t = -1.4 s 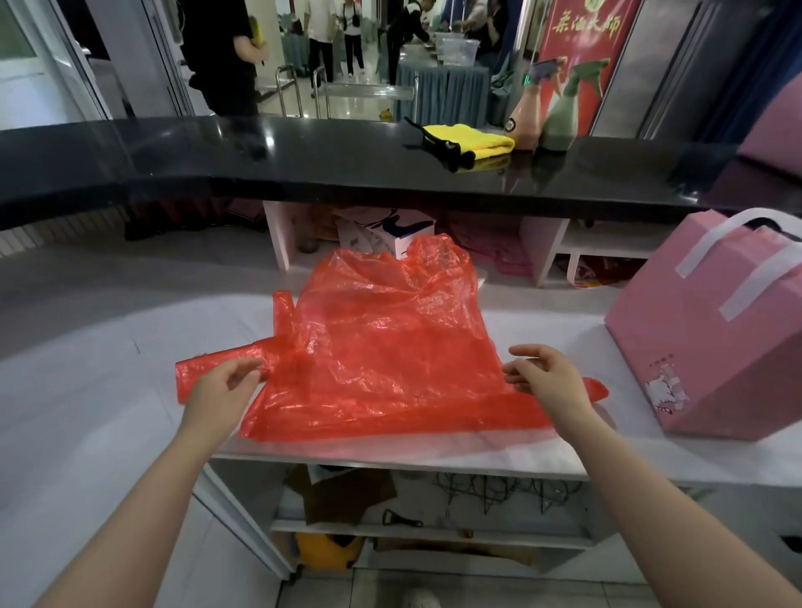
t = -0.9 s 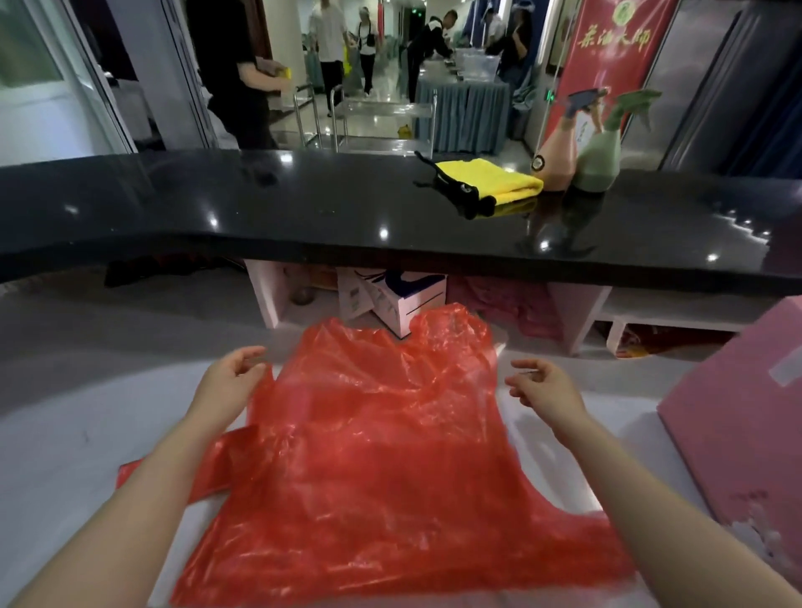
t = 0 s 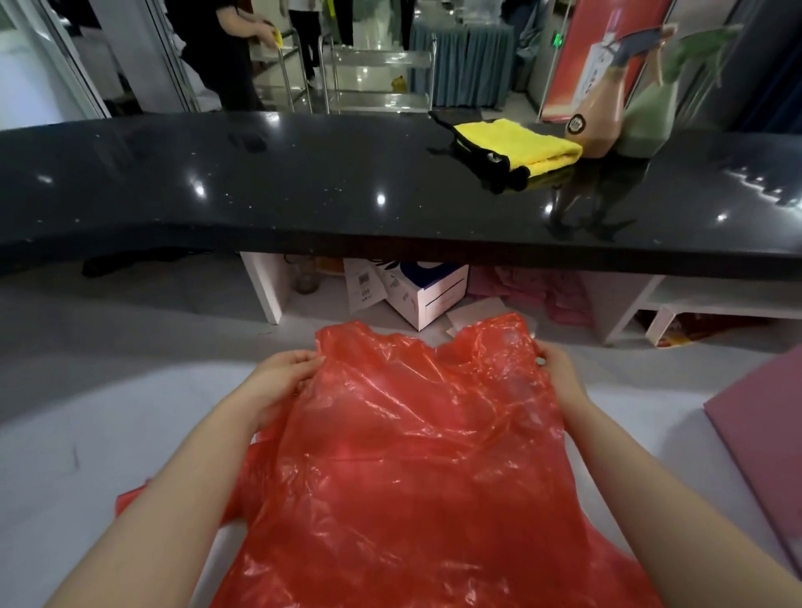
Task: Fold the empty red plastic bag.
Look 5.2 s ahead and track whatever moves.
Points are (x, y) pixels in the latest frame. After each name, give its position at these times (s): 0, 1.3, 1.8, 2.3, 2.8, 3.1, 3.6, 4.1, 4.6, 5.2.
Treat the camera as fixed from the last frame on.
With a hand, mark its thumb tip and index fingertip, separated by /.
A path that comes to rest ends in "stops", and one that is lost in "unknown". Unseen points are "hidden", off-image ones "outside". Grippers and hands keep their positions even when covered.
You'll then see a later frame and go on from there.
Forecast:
red plastic bag: (407, 483) (355, 493) (378, 477) (385, 491) (390, 491) (400, 494) (497, 492) (511, 518) (542, 547) (556, 524)
left hand: (326, 364)/(331, 370) (239, 342)/(241, 360) (285, 351)/(277, 325) (323, 400)/(308, 362) (348, 396)/(324, 350) (393, 421)/(373, 370) (440, 502)/(410, 432) (427, 551)/(398, 478) outside/(354, 529) outside/(363, 529)
right hand: (520, 357)/(506, 353) (601, 392)/(593, 376) (555, 373)/(552, 356) (455, 390)/(476, 354) (476, 380)/(496, 342) (434, 449)/(455, 402) (533, 443)/(549, 390) (515, 547)/(522, 472) (531, 554)/(543, 481) (376, 478)/(375, 426)

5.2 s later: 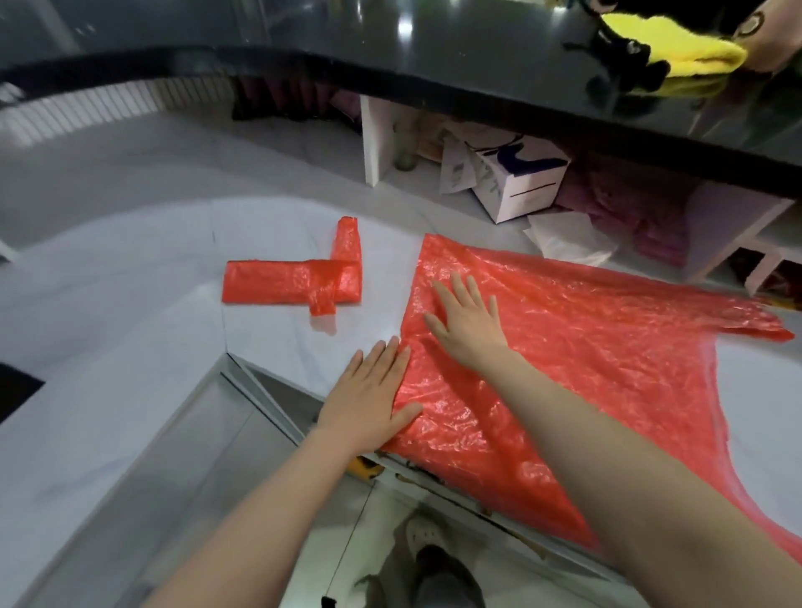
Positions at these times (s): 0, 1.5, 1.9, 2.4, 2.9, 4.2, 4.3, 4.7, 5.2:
red plastic bag: (570, 376) (575, 356) (564, 354) (560, 370) (517, 377) (567, 411) (565, 408) (554, 406) (549, 404)
left hand: (424, 400)/(405, 338) (421, 388)/(411, 340) (409, 386)/(396, 341) (381, 386)/(367, 394) (335, 369)/(342, 384) (378, 418)/(375, 440) (395, 432)/(385, 445) (365, 434)/(369, 456) (330, 423)/(341, 447)
right hand: (425, 310)/(436, 276) (414, 289)/(429, 254) (420, 294)/(424, 258) (452, 368)/(462, 328) (526, 439)/(552, 392) outside outside outside outside

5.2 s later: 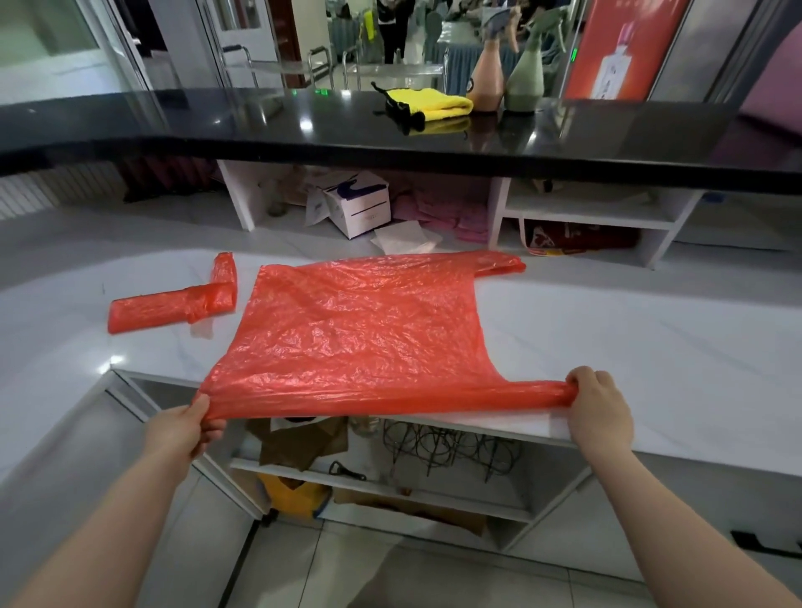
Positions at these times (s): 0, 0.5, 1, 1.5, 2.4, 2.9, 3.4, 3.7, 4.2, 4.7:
red plastic bag: (370, 336) (378, 347) (385, 336) (386, 305) (364, 277) (381, 285) (373, 277) (382, 291) (378, 303) (383, 304)
left hand: (203, 395)/(216, 414) (200, 432)/(228, 380) (224, 382)/(242, 371) (220, 312)/(231, 324) (243, 298)/(244, 288) (257, 300)/(262, 301) (251, 293)/(255, 302) (256, 304)/(258, 309) (303, 293)/(297, 262) (321, 297)/(315, 273)
right hand: (592, 399)/(573, 382) (593, 385)/(584, 386) (603, 380)/(604, 380) (504, 361)/(519, 321) (472, 283)/(472, 284) (480, 285)/(486, 289) (474, 269)/(470, 263) (472, 277)/(479, 286) (470, 280)/(477, 290) (476, 280)/(483, 284)

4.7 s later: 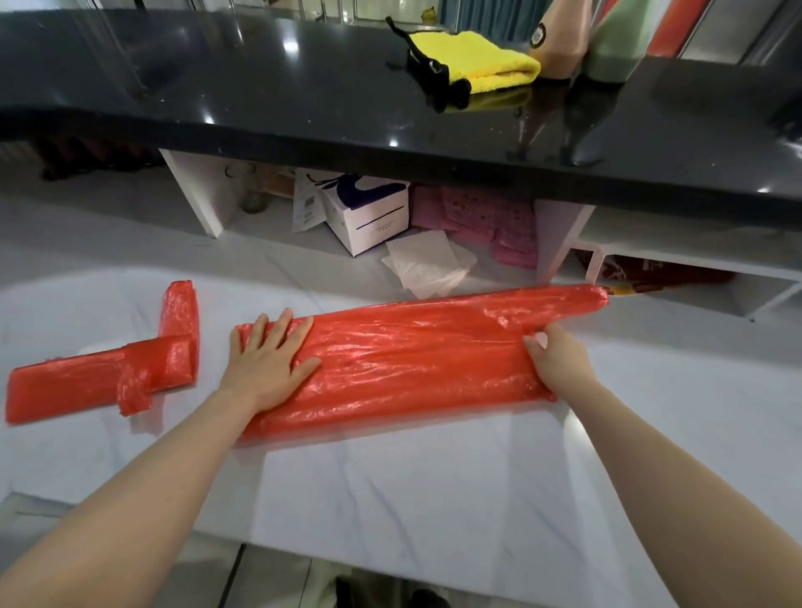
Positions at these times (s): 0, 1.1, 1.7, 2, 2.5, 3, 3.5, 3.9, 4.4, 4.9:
red plastic bag: (401, 364) (390, 368) (396, 375) (397, 381) (420, 398) (411, 427) (435, 459) (478, 482) (494, 492) (513, 462)
left hand: (317, 355)/(308, 315) (364, 352)/(349, 310) (366, 363)/(352, 317) (363, 377)/(344, 331) (314, 403)/(300, 355) (278, 411)/(272, 368) (278, 438)/(306, 423) (319, 489)/(374, 486) (338, 515)/(385, 503) (398, 484)/(390, 484)
right hand: (527, 334)/(534, 335) (459, 321)/(463, 293) (506, 313)/(517, 289) (433, 372)/(441, 326) (455, 406)/(456, 353) (304, 538)/(336, 452) (387, 576)/(390, 501) outside/(437, 560) outside outside

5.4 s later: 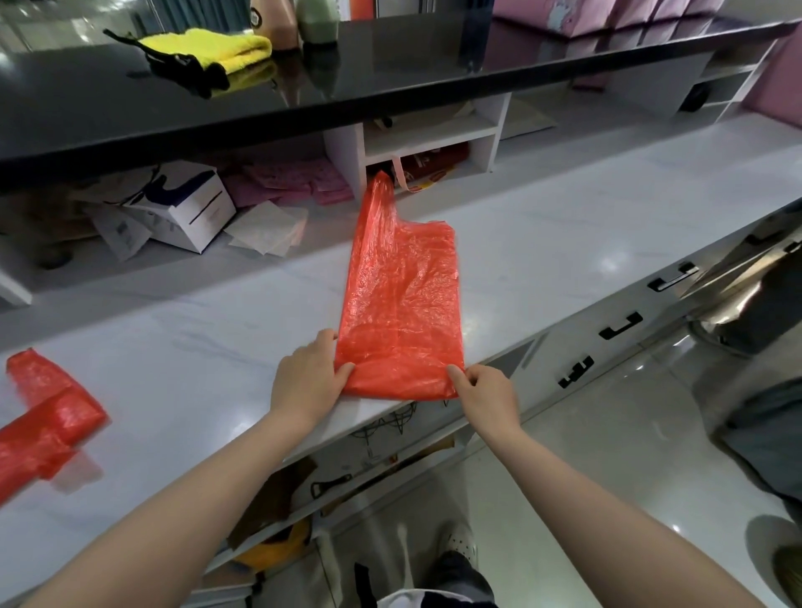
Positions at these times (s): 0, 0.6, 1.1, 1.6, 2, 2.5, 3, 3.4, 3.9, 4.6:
red plastic bag: (401, 303) (401, 300) (407, 299) (402, 295) (404, 297) (403, 299) (401, 288) (394, 295) (391, 302) (378, 305)
left hand: (349, 358)/(335, 340) (391, 396)/(394, 349) (367, 392)/(368, 355) (356, 343)/(342, 321) (353, 357)/(371, 329) (377, 380)/(370, 332) (367, 370)/(361, 337) (348, 327)/(330, 315) (364, 354)/(389, 320) (389, 378)/(375, 321)
right hand: (451, 362)/(463, 397) (432, 415)/(429, 352) (464, 362)/(457, 359) (459, 338)/(470, 324) (443, 348)/(449, 312) (457, 374)/(433, 338) (462, 326)/(462, 334) (459, 309)/(464, 311) (448, 319)/(456, 311) (417, 353)/(406, 312)

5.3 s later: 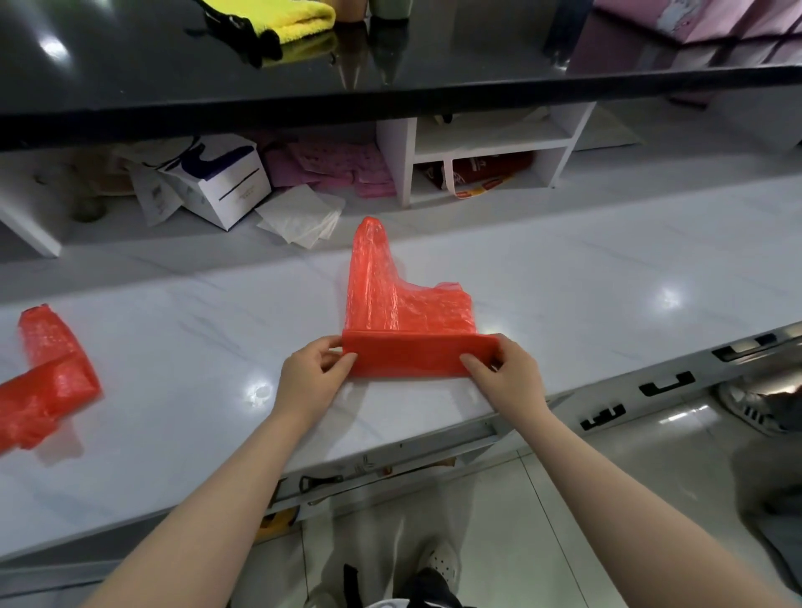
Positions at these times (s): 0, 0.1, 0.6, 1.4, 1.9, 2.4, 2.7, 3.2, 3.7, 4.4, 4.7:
red plastic bag: (407, 328) (406, 329) (407, 334) (399, 343) (394, 367) (393, 360) (393, 359) (397, 365) (390, 367) stops
left hand: (352, 353)/(353, 336) (355, 352)/(347, 329) (382, 368)/(390, 325) (389, 399)/(380, 341) (375, 431)/(364, 357) (337, 373)/(340, 366) (341, 364)/(329, 332) (349, 379)/(375, 344) (374, 388)/(378, 342) (340, 378)/(347, 371) (339, 372)/(332, 328)
right hand: (462, 355)/(471, 353) (462, 351)/(477, 353) (461, 349)/(471, 324) (444, 383)/(443, 335) (451, 429)/(449, 386) (469, 352)/(479, 387) (470, 348)/(471, 370) (474, 342)/(487, 339) (403, 411)/(407, 357) (447, 366)/(453, 373) (445, 352)/(457, 340)

